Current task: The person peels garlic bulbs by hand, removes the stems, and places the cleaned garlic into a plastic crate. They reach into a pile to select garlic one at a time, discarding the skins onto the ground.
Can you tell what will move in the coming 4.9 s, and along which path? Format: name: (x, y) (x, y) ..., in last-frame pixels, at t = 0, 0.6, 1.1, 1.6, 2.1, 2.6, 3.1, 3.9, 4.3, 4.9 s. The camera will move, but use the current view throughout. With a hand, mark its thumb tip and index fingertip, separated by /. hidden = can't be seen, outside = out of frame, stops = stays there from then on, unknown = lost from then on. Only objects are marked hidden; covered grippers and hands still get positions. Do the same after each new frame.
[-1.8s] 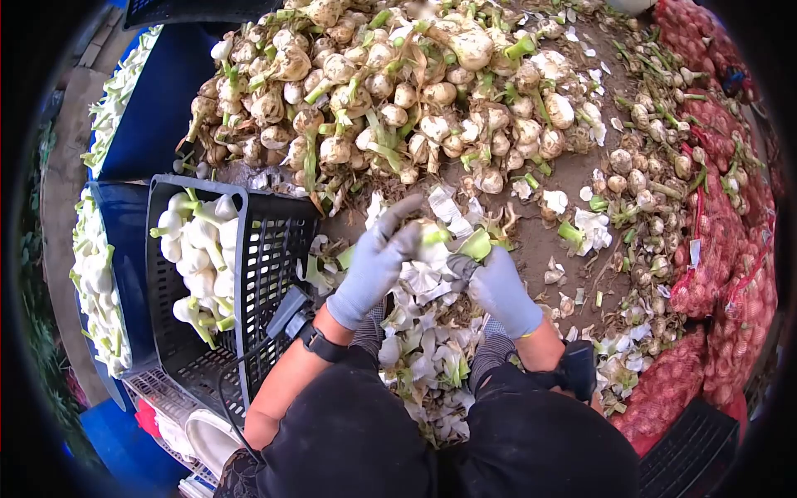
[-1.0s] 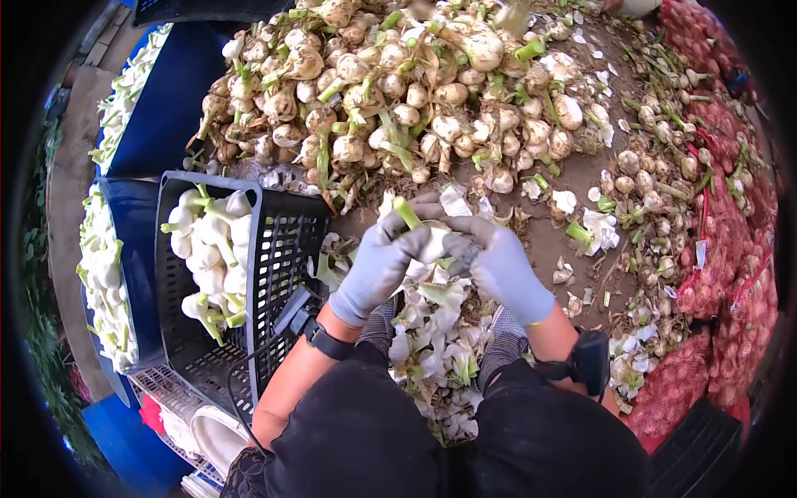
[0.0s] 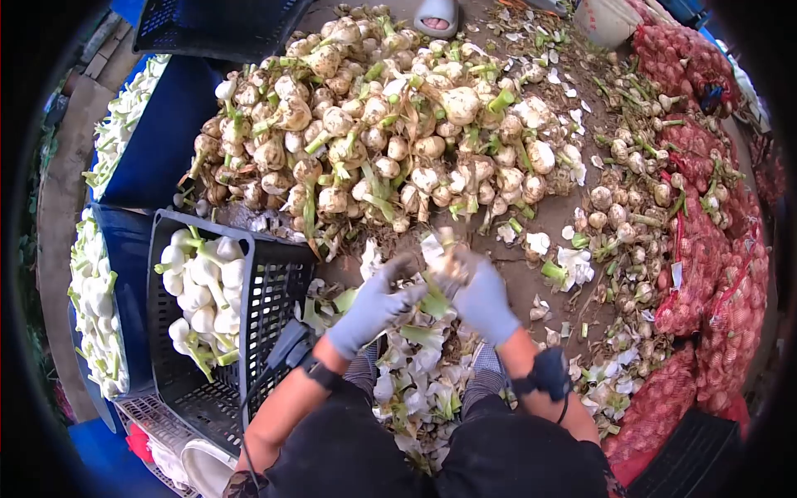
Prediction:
garlic bulb with stem: (451, 264) (430, 292) (420, 284) (404, 299) (329, 255) (166, 322) stops
garlic bulb with stem: hidden hidden hidden hidden hidden hidden hidden (436, 291) (422, 285) (417, 294)
left hand: (418, 287)/(412, 260) (434, 304)/(435, 270) (405, 284)/(419, 275) (393, 272)/(416, 272) (300, 242)/(324, 234) (401, 293)/(400, 254) (430, 366)/(434, 357) (444, 326)/(442, 268) (425, 292)/(427, 260) (407, 276)/(423, 278)
right hand: (445, 274)/(454, 249) (453, 289)/(441, 300) (446, 293)/(439, 284) (449, 318)/(449, 308) (468, 311)/(458, 291) (521, 270)/(524, 263) (507, 301)/(488, 277) (462, 287)/(451, 304) (449, 299)/(446, 299) (463, 307)/(463, 298)

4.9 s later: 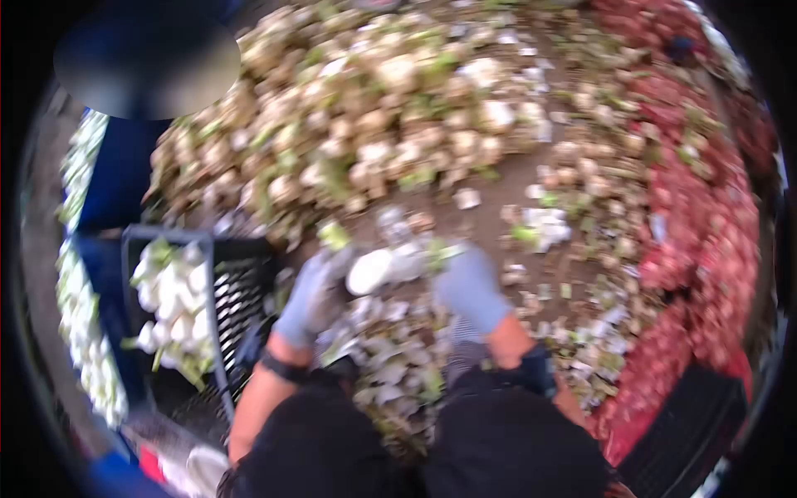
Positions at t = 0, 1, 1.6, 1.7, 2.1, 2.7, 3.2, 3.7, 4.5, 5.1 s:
garlic bulb with long stem: hidden hidden (370, 272) (366, 271) (359, 257) (353, 249) (370, 269) (347, 257) (363, 263) hidden
left hand: (355, 253)/(375, 254) (317, 272)/(312, 244) (378, 300)/(373, 249) (375, 300)/(370, 245) (332, 261)/(357, 230) (356, 259)/(342, 227) (385, 294)/(371, 244) (336, 260)/(343, 230) (370, 273)/(366, 241) (214, 300)/(183, 252)
right hand: (425, 280)/(424, 270) (411, 225)/(403, 212) (375, 256)/(382, 269) (377, 255)/(379, 271) (389, 264)/(392, 259) (382, 267)/(373, 260) (393, 262)/(377, 237) (410, 269)/(401, 247) (389, 273)/(389, 261) (422, 178)/(414, 155)

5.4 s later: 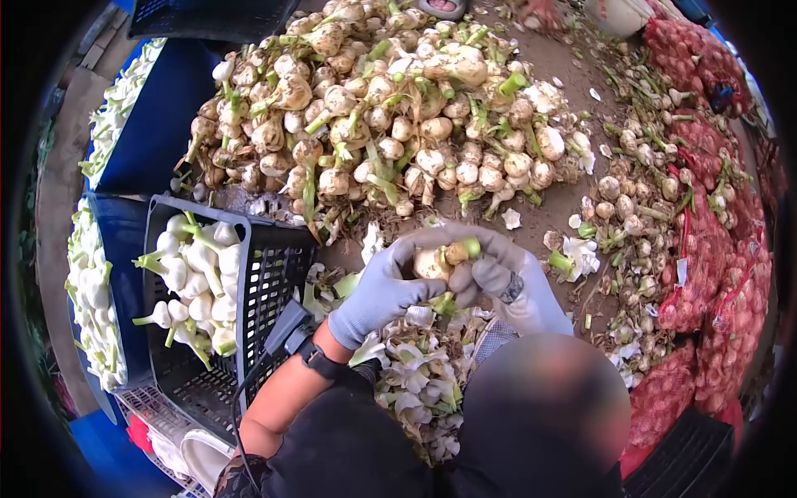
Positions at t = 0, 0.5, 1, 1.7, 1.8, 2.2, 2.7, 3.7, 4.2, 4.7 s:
garlic bulb with stem: (433, 264) (424, 280) (414, 267) (367, 255) (335, 249) hidden hidden hidden hidden hidden
garlic bulb with stem: hidden hidden hidden (462, 273) (462, 273) (461, 270) (438, 283) (424, 279) (414, 268) (421, 257)
left hand: (440, 288)/(437, 231) (432, 306)/(428, 248) (409, 273)/(401, 236) (327, 236)/(359, 225) (286, 237)/(312, 221) (311, 283)/(303, 249) (447, 309)/(448, 250) (428, 303)/(434, 263) (395, 256)/(418, 240) (422, 273)/(414, 242)
right hand: (474, 259)/(456, 233) (450, 275)/(442, 285) (442, 288)/(433, 272) (456, 379)/(447, 375) (456, 383)/(448, 376) (472, 290)/(453, 280) (459, 271)/(443, 271) (446, 272)/(440, 269) (438, 276)/(437, 262) (424, 287)/(414, 279)

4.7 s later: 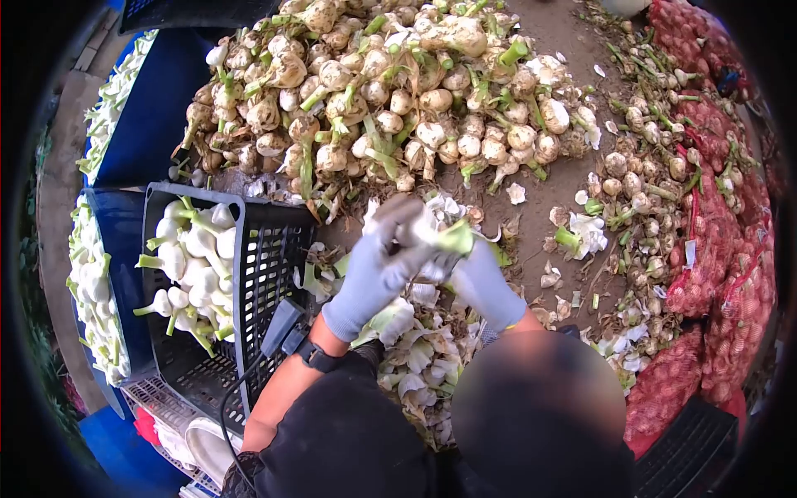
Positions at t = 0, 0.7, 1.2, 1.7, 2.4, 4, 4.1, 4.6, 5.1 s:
garlic bulb with stem: (421, 229) (411, 260) hidden hidden hidden hidden hidden hidden hidden
garlic bulb with stem: hidden hidden hidden (416, 181) (417, 243) (368, 242) (349, 225) (256, 238) hidden
left hand: (422, 247)/(414, 216) (414, 245)/(421, 227) (172, 246)/(148, 223) (421, 209)/(415, 146) (387, 215)/(435, 221) (360, 228)/(376, 218) (328, 210)/(357, 203) (220, 237)/(239, 215) (366, 233)/(360, 204)
right hand: (426, 263)/(415, 255) (440, 279)/(430, 236) (476, 212)/(476, 189) (455, 150)/(445, 133) (456, 239)/(457, 232) (427, 307)/(429, 296) (424, 347)/(412, 344) (382, 305)/(363, 287) (401, 191)/(399, 180)

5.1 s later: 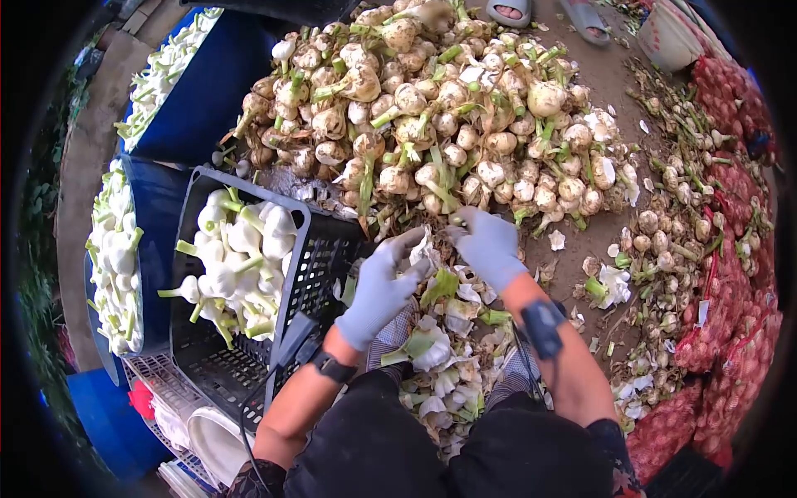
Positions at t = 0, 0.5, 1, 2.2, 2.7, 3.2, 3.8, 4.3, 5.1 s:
small garlic bulb with stem: (456, 219) (466, 271) (473, 278) (446, 273) (430, 244) (167, 7) hidden hidden hidden
garlic bulb with stem: hidden hidden hidden hidden hidden hidden (490, 213) (466, 273) (460, 271)
left hand: (427, 262)/(424, 233) (477, 293)/(476, 249) (484, 297)/(481, 260) (473, 279)/(463, 256) (426, 235)/(438, 228) (145, 85)/(177, 54) (453, 247)/(448, 200) (478, 306)/(478, 247) (479, 287)/(476, 267)
right hand: (458, 224)/(457, 213) (486, 264)/(476, 278) (496, 275)/(485, 294) (480, 292)/(480, 281) (492, 315)/(497, 287) (480, 266)/(477, 257) (502, 239)/(492, 222) (495, 264)/(483, 280) (494, 291)/(489, 268)

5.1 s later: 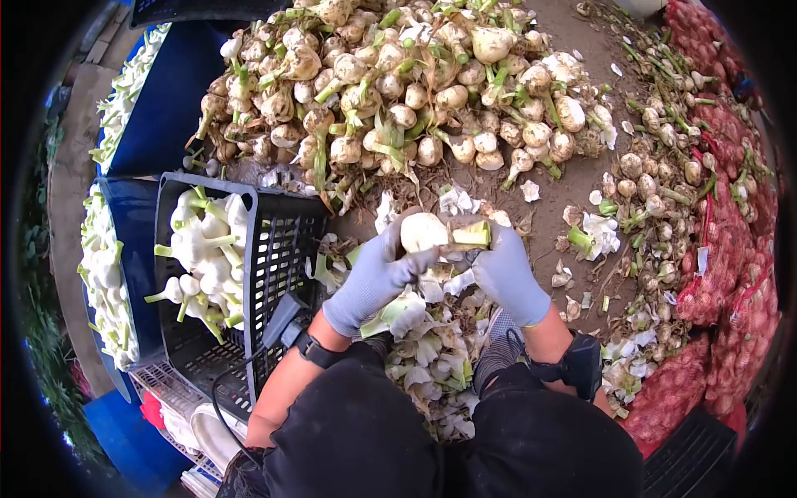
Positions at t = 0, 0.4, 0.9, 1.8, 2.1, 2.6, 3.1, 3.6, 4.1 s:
garlic bulb with stem: (423, 233) (425, 224) (443, 274) (436, 252) (418, 246) (166, 248) (169, 238) stops
left hand: (431, 244)/(431, 225) (446, 249)/(427, 204) (454, 302)/(457, 253) (433, 278)/(431, 206) (390, 222)/(421, 211) (126, 295)/(105, 254) (476, 267)/(467, 204) (460, 271)/(458, 223) (444, 258)/(447, 223)
right hand: (453, 248)/(446, 224) (460, 241)/(446, 230) (481, 223)/(472, 210) (465, 253)/(457, 236) (476, 249)/(471, 242) (491, 233)/(489, 223) (488, 229)/(478, 222) (472, 239)/(460, 251) (466, 246)/(461, 235)

